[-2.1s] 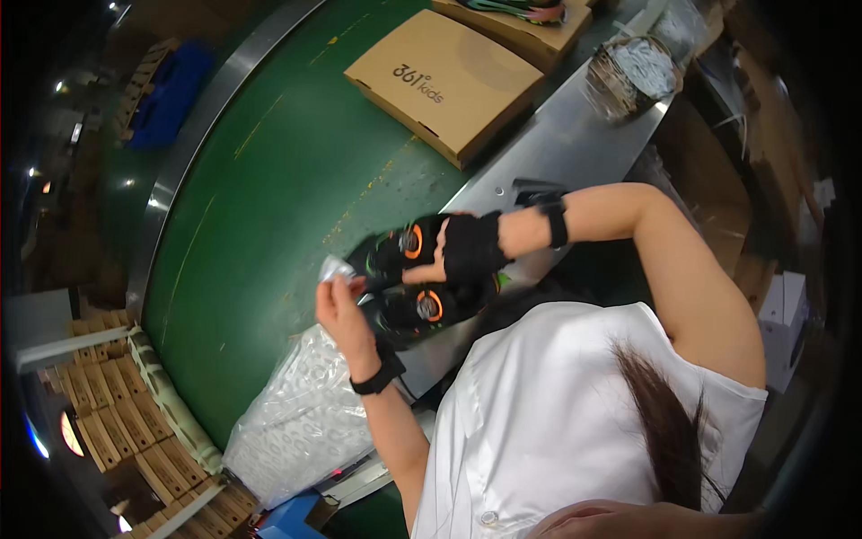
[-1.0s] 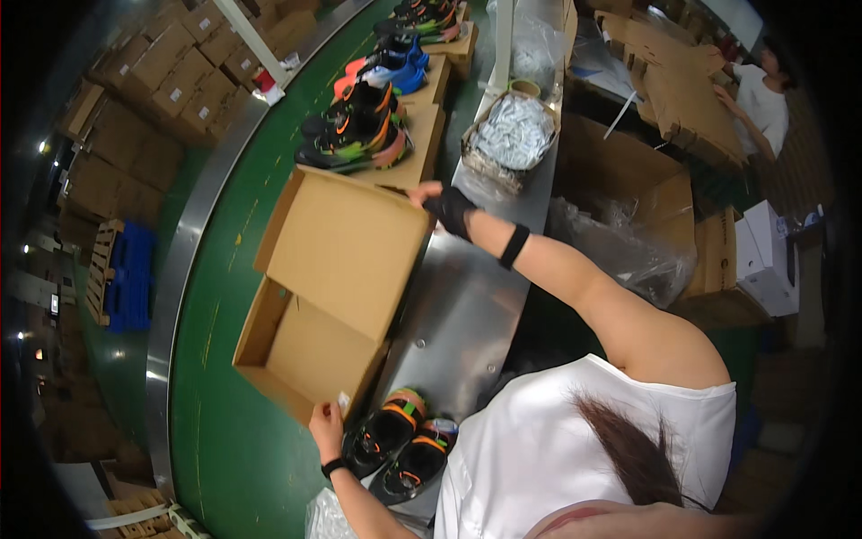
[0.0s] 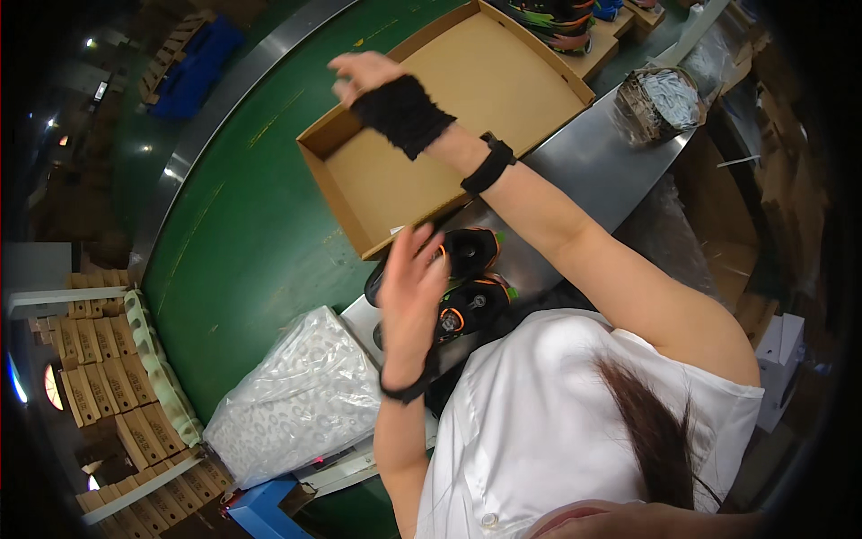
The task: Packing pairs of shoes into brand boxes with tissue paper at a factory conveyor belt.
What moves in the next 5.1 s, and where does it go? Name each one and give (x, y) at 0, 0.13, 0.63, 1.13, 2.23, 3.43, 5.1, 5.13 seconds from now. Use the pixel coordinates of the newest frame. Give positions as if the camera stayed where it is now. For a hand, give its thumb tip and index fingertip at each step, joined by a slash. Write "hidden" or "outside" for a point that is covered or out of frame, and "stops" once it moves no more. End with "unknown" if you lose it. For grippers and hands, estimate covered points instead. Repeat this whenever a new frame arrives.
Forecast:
left hand: (421, 258)/(417, 234) (458, 201)/(458, 183) (562, 212)/(551, 176) (482, 253)/(474, 228) (436, 301)/(425, 273) outside (310, 155)/(295, 153) (323, 145)/(298, 143)
right hand: (347, 83)/(345, 62) (315, 140)/(304, 122) (534, 236)/(526, 211) (513, 157)/(494, 136) (730, 302)/(712, 307) (514, 216)/(494, 216) (349, 165)/(330, 142) (360, 138)/(344, 121)

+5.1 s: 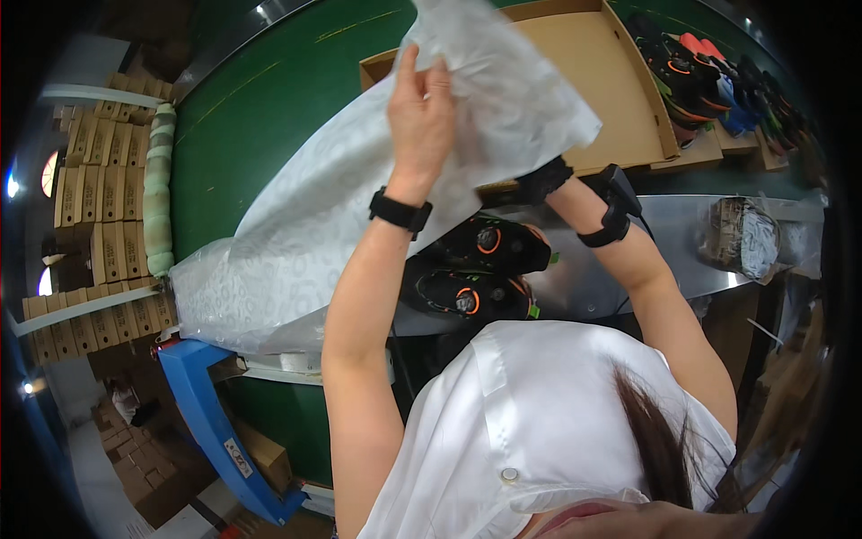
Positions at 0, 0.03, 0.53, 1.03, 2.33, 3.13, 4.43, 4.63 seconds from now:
black sneaker with green and orange trim: (485, 244) (485, 244) (485, 244) (485, 244) (485, 244) (485, 244) (457, 207) (384, 117)
black sneaker with green and orange trim: (471, 295) (471, 295) (471, 295) (448, 290) (407, 131) (395, 179) hidden hidden
white patterned tissue sheet: (418, 168) (421, 160) (556, 109) (520, 108) (361, 113) (395, 78) (400, 90) (400, 90)
left hand: (440, 72)/(422, 59) (461, 71)/(432, 52) (365, 163)/(335, 170) (371, 157)/(374, 156) (313, 172)/(312, 173) (379, 135)/(382, 132) (424, 241)/(413, 195) (367, 125)/(386, 120)
right hand: (480, 111)/(468, 72) (505, 91)/(493, 61) (710, 117)/(708, 109) (529, 309)/(534, 306) (426, 143)/(432, 149) (485, 71)/(496, 76) (490, 218)/(483, 161) (518, 214)/(526, 182)

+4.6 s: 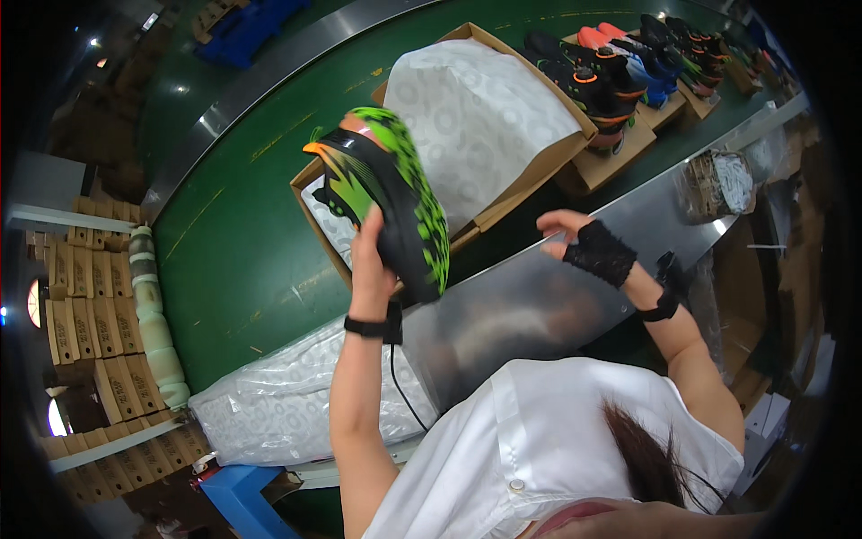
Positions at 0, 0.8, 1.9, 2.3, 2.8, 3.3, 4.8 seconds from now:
brown 361° kids shoe box: (451, 168) (367, 206) (309, 367) (380, 529) hidden hidden hidden
brown 361° kids shoe box: (613, 151) (613, 151) (613, 151) (613, 151) (613, 151) (613, 151) (654, 91)
black sneaker with green and orange trim: (599, 74) (599, 74) (599, 74) (569, 72) (536, 152) (516, 265) hidden
black sneaker with green and orange trim: (582, 92) (582, 92) (582, 92) (548, 103) (527, 220) (527, 318) hidden
left hand: (379, 212)/(391, 202) (302, 262)/(321, 249) (303, 444)/(304, 412) outside/(400, 523) (331, 429)/(335, 412) (500, 179)/(489, 185) (631, 91)/(594, 76)
right hand: (547, 253)/(541, 222) (471, 222)/(447, 206) (557, 112)/(550, 92) (577, 82)/(580, 77) (569, 193)/(580, 187) (559, 252)/(555, 250) (654, 136)/(656, 106)

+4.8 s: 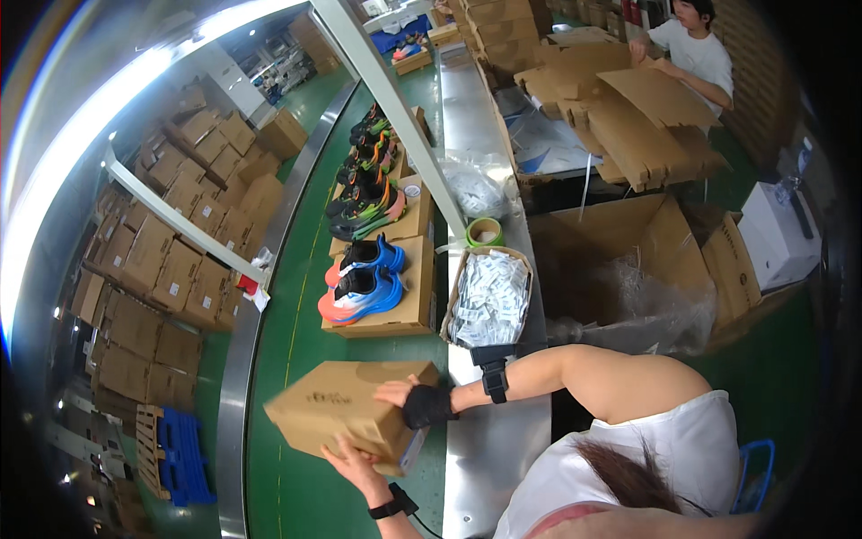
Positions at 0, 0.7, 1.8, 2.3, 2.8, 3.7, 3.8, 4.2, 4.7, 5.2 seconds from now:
brown 361° kids shoe box: (353, 411) (370, 428) (368, 475) (368, 463) (368, 463) outside stops
white patterned tissue sheet: hidden hidden hidden hidden hidden (328, 493) (345, 485) (360, 474) (350, 487) (342, 507)
left hand: (347, 438)/(331, 442) outside outside outside unknown
right hand: (404, 410)/(376, 392) (489, 304)/(486, 303) (428, 504)/(422, 504) (427, 512)/(420, 510) (425, 520)/(424, 516) (368, 354)/(364, 326) (389, 314)/(397, 287) (423, 337)/(427, 310) outside outside

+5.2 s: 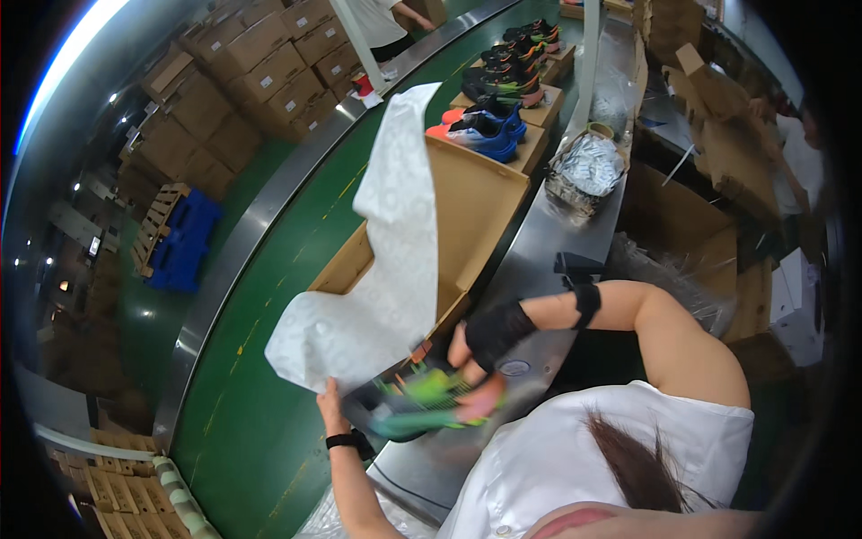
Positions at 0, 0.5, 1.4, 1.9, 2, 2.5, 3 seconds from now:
brown 361° kids shoe box: (438, 243) (438, 243) (438, 243) (438, 243) (438, 243) (438, 243) (417, 276)
black sneaker with green and orange trim: (433, 398) (433, 398) (433, 398) (433, 391) (436, 381) (371, 371) (384, 309)
black sneaker with green and orange trim: (424, 400) (402, 259) hidden hidden hidden hidden hidden
white patterned tissue sheet: (384, 263) (372, 304) (406, 266) (392, 279) stops
left hand: (330, 376)/(332, 372) (326, 373)/(323, 368) (414, 333)/(396, 330) (439, 419)/(405, 387) (445, 412)/(408, 381) (359, 375)/(356, 368) (370, 298)/(379, 304)
right hand: (467, 377)/(473, 368) (423, 265)/(423, 268) (463, 229)/(483, 214) (437, 389)/(406, 381) (434, 387)/(401, 377) (415, 341)/(391, 316) (467, 331)/(461, 325)

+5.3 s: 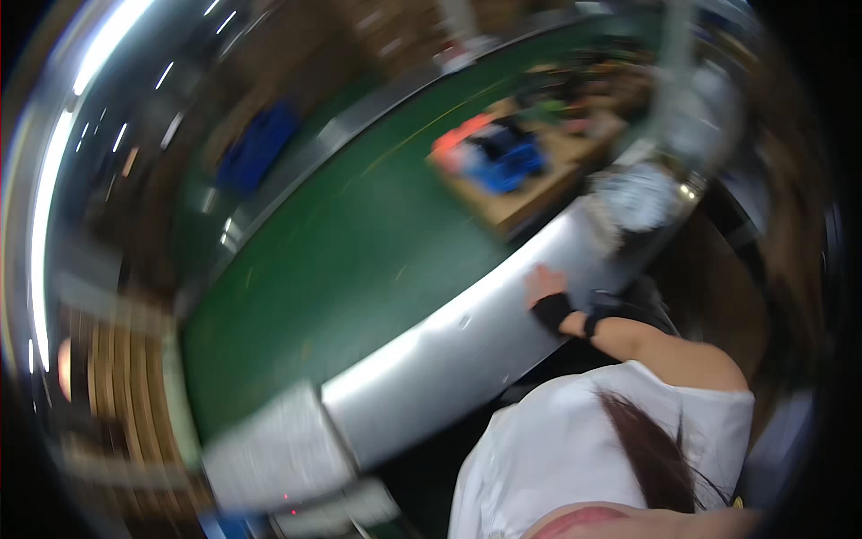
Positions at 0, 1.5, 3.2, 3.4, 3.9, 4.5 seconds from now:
right hand: (532, 293)/(530, 278) (578, 281)/(580, 267) (580, 281)/(581, 267) (580, 281)/(581, 267) (583, 282)/(584, 269) (589, 282)/(590, 268)

